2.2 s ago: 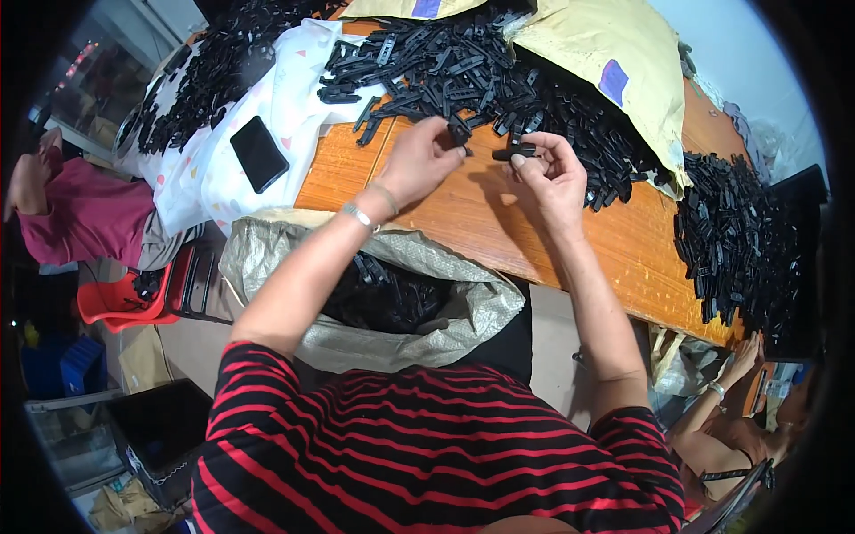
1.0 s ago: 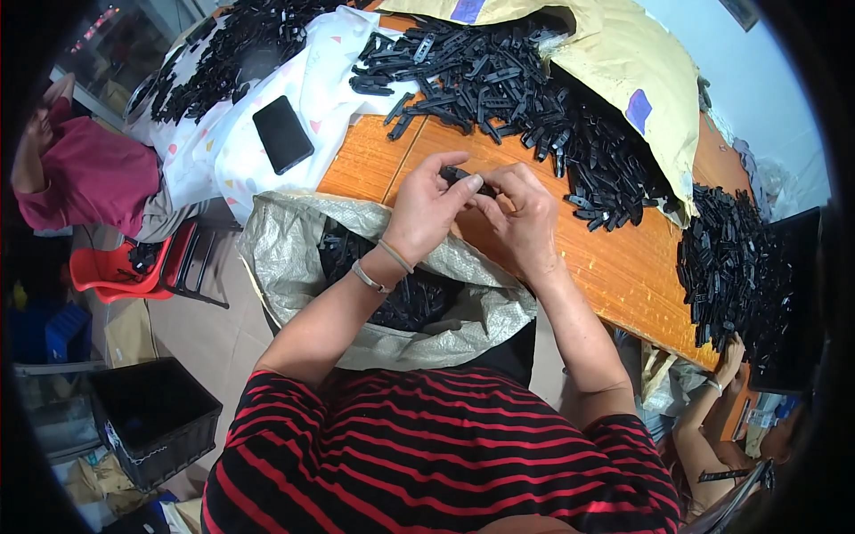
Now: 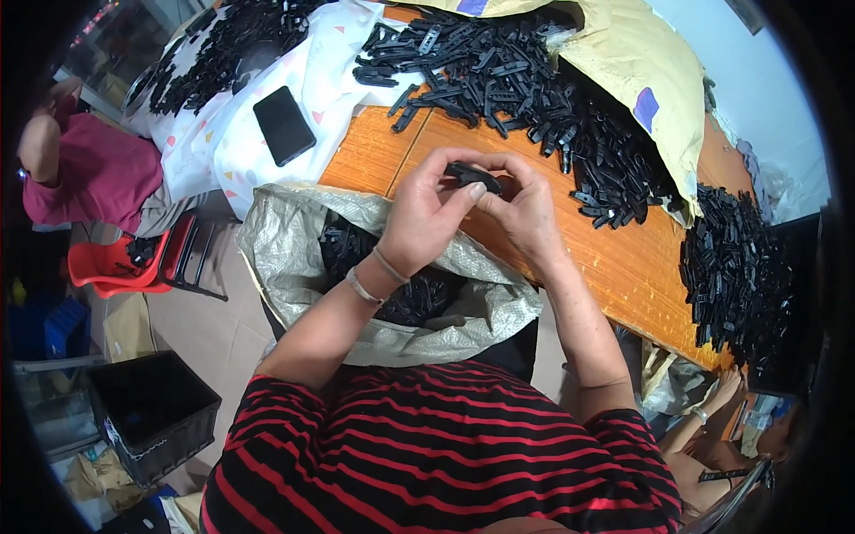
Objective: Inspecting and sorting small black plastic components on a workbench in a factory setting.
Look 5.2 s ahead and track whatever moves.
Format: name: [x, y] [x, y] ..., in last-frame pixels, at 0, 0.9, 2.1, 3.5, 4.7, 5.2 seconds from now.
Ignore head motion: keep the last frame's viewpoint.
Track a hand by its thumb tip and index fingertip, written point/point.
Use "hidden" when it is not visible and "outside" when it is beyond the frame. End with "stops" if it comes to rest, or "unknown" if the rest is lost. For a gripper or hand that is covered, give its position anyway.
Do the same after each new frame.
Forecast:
long black plastic clip base: [403, 119] [403, 119] [448, 143] [443, 153] hidden hidden
left hand: [480, 187]/[480, 158] [390, 140]/[385, 128] [452, 155]/[439, 132] [453, 166]/[444, 133] [441, 124]/[431, 111] [423, 130]/[419, 117]
right hand: [469, 191]/[476, 167] [524, 132]/[518, 119] [465, 158]/[470, 144] [466, 168]/[469, 152] [512, 167]/[508, 150] [511, 178]/[518, 166]

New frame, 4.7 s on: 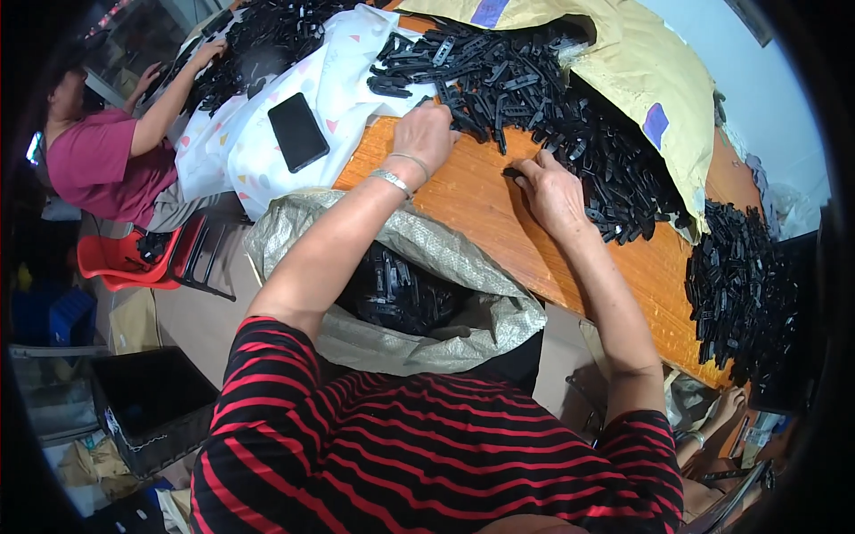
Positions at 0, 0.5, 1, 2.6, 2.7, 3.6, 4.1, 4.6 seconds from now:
long black plastic clip base: hidden [432, 137] [451, 147] hidden hidden hidden hidden hidden
short black plastic clip lever: [513, 172] [515, 180] [474, 149] hidden hidden hidden hidden hidden
long black plastic clip base: hidden [469, 181] [469, 181] [469, 181] [469, 181] [475, 190] [472, 200] [479, 195]
short black plastic clip lever: hidden hidden hidden hidden hidden [512, 187] [517, 196] [480, 177]
left hand: [452, 135]/[443, 122] [434, 141]/[431, 128] [460, 161]/[464, 139] [446, 179]/[440, 166] [451, 180]/[446, 166] [458, 188]/[454, 182] [461, 209]/[451, 193] [464, 196]/[460, 183]
right hand: [522, 180]/[518, 163] [520, 191]/[527, 179] [480, 158]/[477, 139] [557, 159]/[567, 154] [553, 160]/[564, 155] [521, 194]/[513, 177] [521, 212]/[534, 194] [488, 184]/[497, 177]

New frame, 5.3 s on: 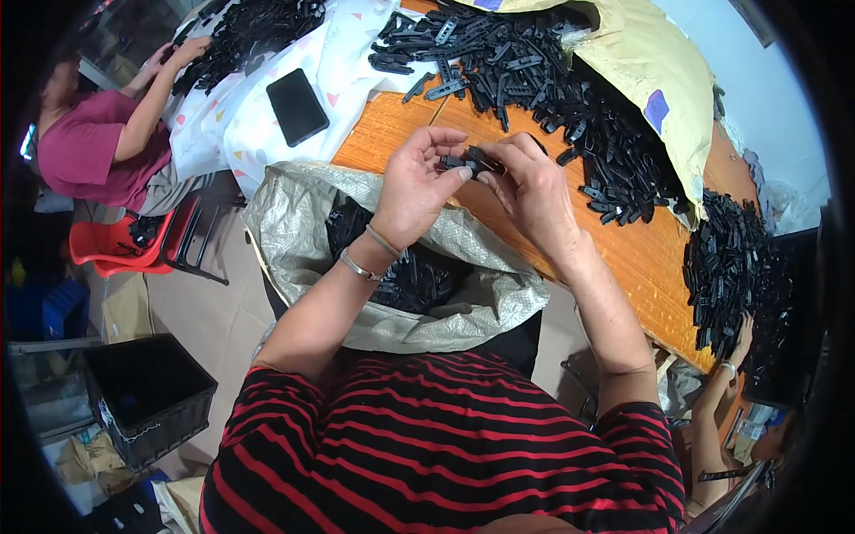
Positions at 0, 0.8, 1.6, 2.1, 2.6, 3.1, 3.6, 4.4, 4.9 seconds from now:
long black plastic clip base: [445, 89] [445, 89] [445, 89] [445, 89] [452, 112] [459, 137] [457, 137] [456, 141] [449, 139]
short black plastic clip lever: [538, 144] [538, 144] [538, 144] [538, 144] [529, 141] [519, 139] [485, 134] [472, 149] [465, 150]
left hand: [469, 173]/[462, 134] [477, 177]/[469, 126] [466, 176]/[461, 131] [399, 208]/[407, 198] [440, 99]/[436, 88] [458, 145]/[453, 128] [463, 145]/[453, 112] [468, 152]/[454, 102] [460, 156]/[443, 96]
right hand: [491, 170]/[488, 149] [487, 173]/[484, 151] [467, 187]/[491, 168] [516, 168]/[525, 152] [534, 168]/[533, 152] [512, 148]/[515, 134] [488, 145]/[489, 127] [461, 161]/[476, 138] [456, 161]/[472, 144]

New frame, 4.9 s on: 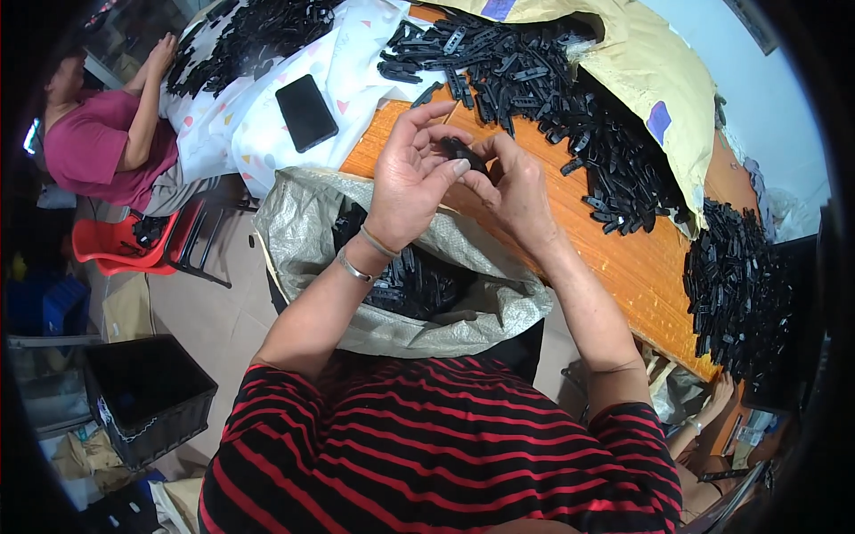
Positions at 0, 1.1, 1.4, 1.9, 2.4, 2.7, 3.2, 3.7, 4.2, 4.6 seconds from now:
long black plastic clip base: [426, 95] [431, 89] [441, 105] [477, 146] [467, 147] [467, 154] [472, 156] [463, 164] hidden hidden
short black plastic clip lever: hidden [553, 173] [541, 182] [506, 145] [489, 148] [487, 157] [492, 160] [481, 174] hidden hidden
left hand: [468, 166]/[452, 107] [426, 102]/[422, 91] [427, 110]/[422, 104] [470, 136]/[478, 130] [480, 156]/[482, 136] [478, 162]/[482, 142] [481, 168]/[485, 143] [470, 176]/[473, 150] [437, 179]/[442, 157] [507, 128]/[512, 90]
right hand: [463, 170]/[479, 154] [561, 177]/[558, 163] [545, 189]/[543, 171] [514, 159]/[508, 136] [504, 155]/[496, 132] [499, 165]/[491, 144] [486, 177]/[498, 150] [469, 184]/[489, 169] [544, 132]/[550, 126] [516, 86]/[528, 67]

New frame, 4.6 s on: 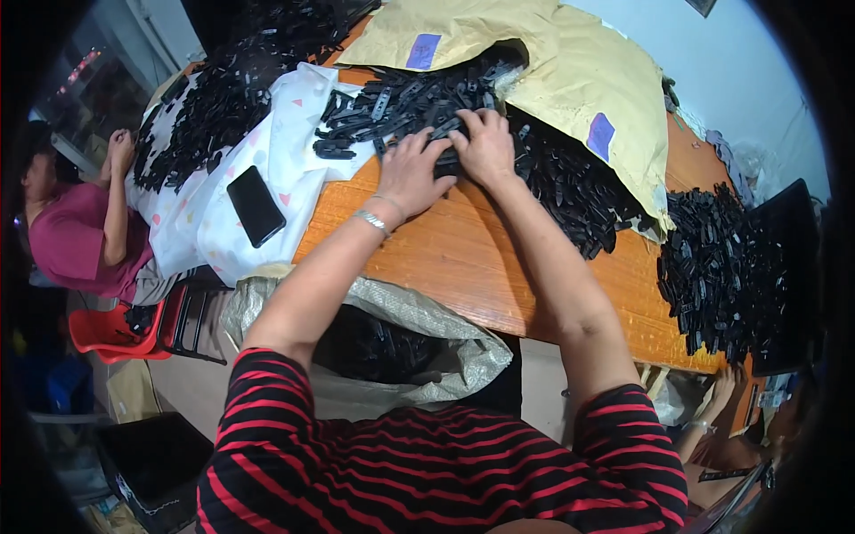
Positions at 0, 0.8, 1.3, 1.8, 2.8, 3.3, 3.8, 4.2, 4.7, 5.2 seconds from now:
heap of long black plastic parts: [421, 117] [409, 135] [403, 145] stops
long black plastic clip base: hidden [420, 229] [420, 229] [428, 242] [420, 260] [411, 259] [397, 268] [393, 270] [388, 282] [391, 290]
short black plastic clip lever: hidden hidden hidden [508, 213] [503, 238] [482, 257] [432, 248] [435, 251] [433, 259] [436, 260]
left hand: [450, 180]/[448, 140] [399, 202]/[401, 187] [421, 229]/[419, 222] [418, 236]/[412, 229] [418, 256]/[408, 246] [411, 252]/[405, 241] [422, 258]/[425, 233] [419, 259]/[427, 233] [423, 273]/[427, 233] [420, 276]/[426, 243]
right hand: [452, 134]/[461, 110] [490, 160]/[480, 139] [515, 199]/[508, 191] [516, 220]/[510, 213] [499, 251]/[509, 233] [488, 265]/[491, 247] [438, 255]/[435, 236] [436, 257]/[431, 239] [438, 266]/[433, 248] [417, 277]/[436, 248]

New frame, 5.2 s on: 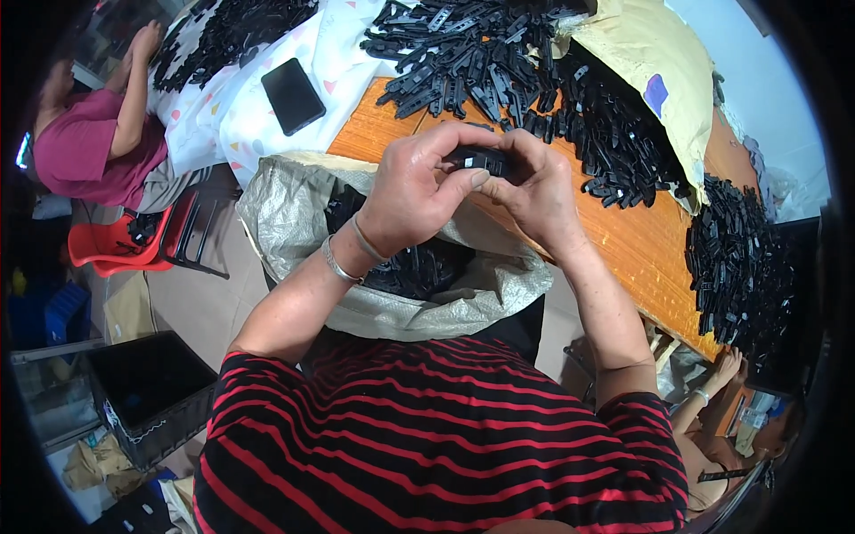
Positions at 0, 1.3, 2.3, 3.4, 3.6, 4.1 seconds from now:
long black plastic clip base: [470, 127] [470, 127] [493, 143] [478, 146] [475, 149] [421, 227]
short black plastic clip lever: hidden [545, 162] [504, 139] [487, 150] [485, 152] [425, 233]
left hand: [477, 173]/[489, 140] [440, 168]/[449, 152] [495, 159]/[491, 124] [494, 163]/[497, 129] [488, 164]/[493, 135] [408, 200]/[412, 200]
right hand: [467, 179]/[490, 154] [550, 174]/[559, 167] [505, 154]/[510, 139] [494, 163]/[506, 140] [485, 169]/[499, 140] [433, 237]/[447, 223]

